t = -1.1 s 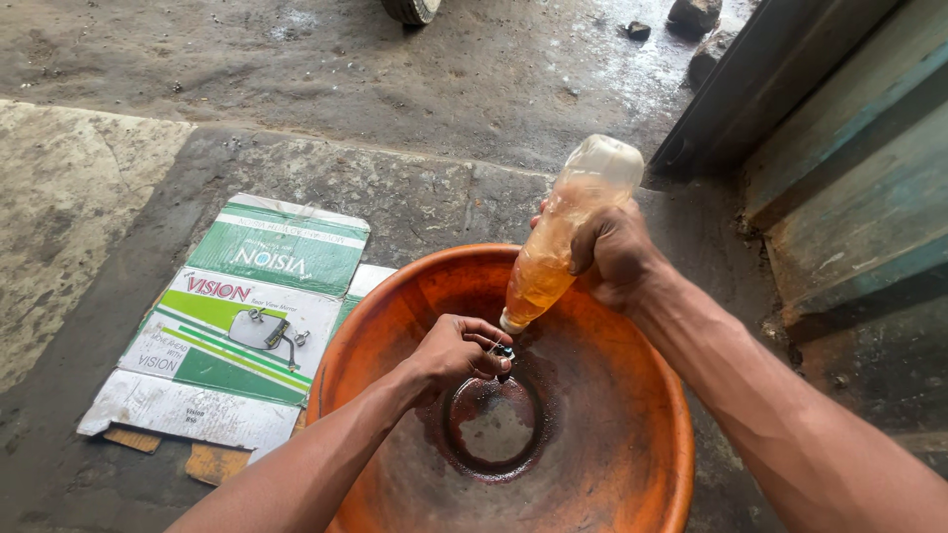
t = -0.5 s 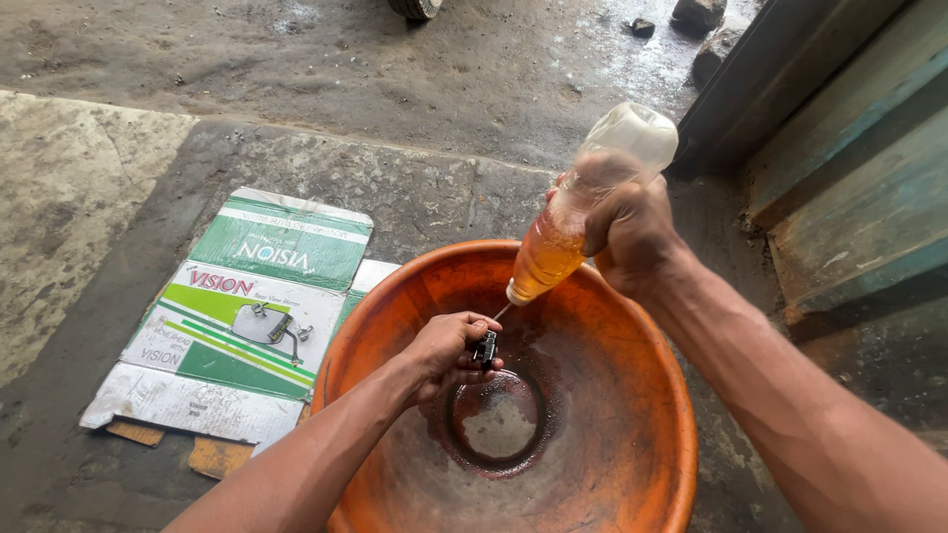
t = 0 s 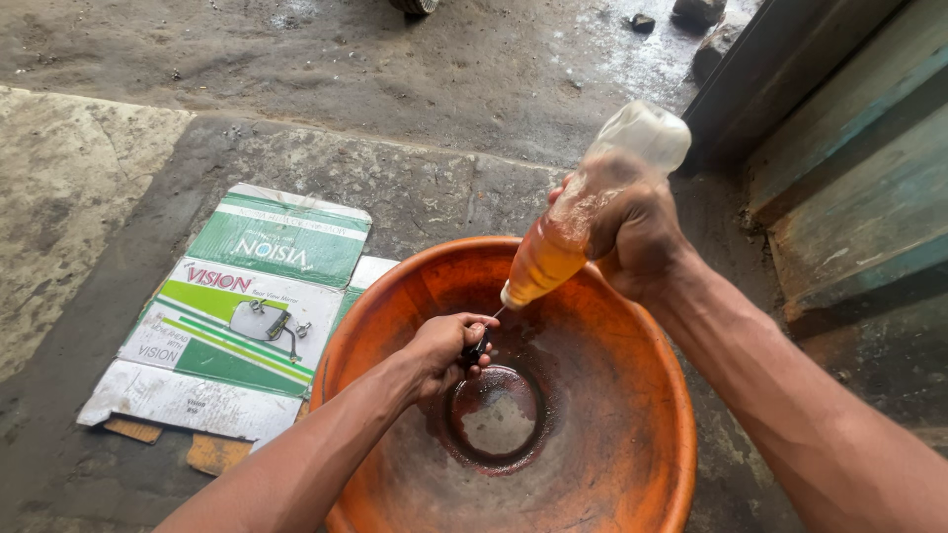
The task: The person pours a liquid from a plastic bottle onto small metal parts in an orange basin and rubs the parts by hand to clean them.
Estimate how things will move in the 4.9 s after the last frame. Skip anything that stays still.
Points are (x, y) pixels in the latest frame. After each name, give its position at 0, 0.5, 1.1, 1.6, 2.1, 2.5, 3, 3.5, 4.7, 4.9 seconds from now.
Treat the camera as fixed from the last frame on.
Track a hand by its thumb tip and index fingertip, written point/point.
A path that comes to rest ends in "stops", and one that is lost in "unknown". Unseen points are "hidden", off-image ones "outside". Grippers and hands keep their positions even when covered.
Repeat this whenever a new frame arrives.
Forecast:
clear plastic bottle of amber liquid: (592, 204) (584, 215) (587, 211) (592, 211) (590, 206) (581, 223) (575, 233) (558, 238) (561, 225) (555, 225)
small black and silver metal part: (474, 351) (475, 351) (477, 346) (484, 334) (472, 344) (477, 346) (481, 352) (499, 353) stops
left hand: (482, 325)/(496, 323) (499, 315)/(494, 333) (488, 321)/(492, 338) (491, 335)/(499, 320) (484, 325)/(491, 314) (490, 312)/(492, 323) (503, 323)/(508, 330) (513, 359)/(515, 347) (501, 371)/(502, 351) (503, 371)/(504, 350)
right hand: (584, 231)/(574, 170) (580, 236)/(575, 176) (586, 235)/(578, 171) (590, 235)/(580, 169) (586, 228)/(574, 173) (577, 242)/(569, 184) (577, 252)/(564, 190) (558, 246)/(552, 202) (545, 241)/(550, 207) (540, 242)/(546, 207)

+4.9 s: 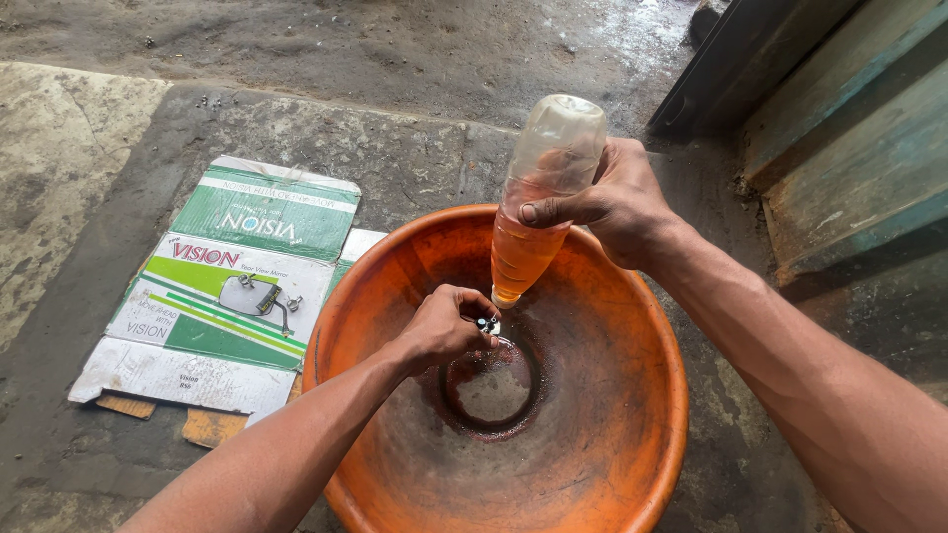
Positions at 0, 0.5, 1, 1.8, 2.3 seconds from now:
clear plastic bottle of amber liquid: (544, 195) (540, 197) (539, 199) (596, 201) (612, 202)
left hand: (494, 346)/(494, 325) (494, 346)/(495, 326) (494, 342)/(494, 324) (489, 331)/(484, 317) (482, 366)/(492, 340)
right hand: (528, 213)/(534, 177) (523, 215)/(527, 180) (521, 217)/(526, 181) (622, 164)/(609, 174) (628, 164)/(606, 185)

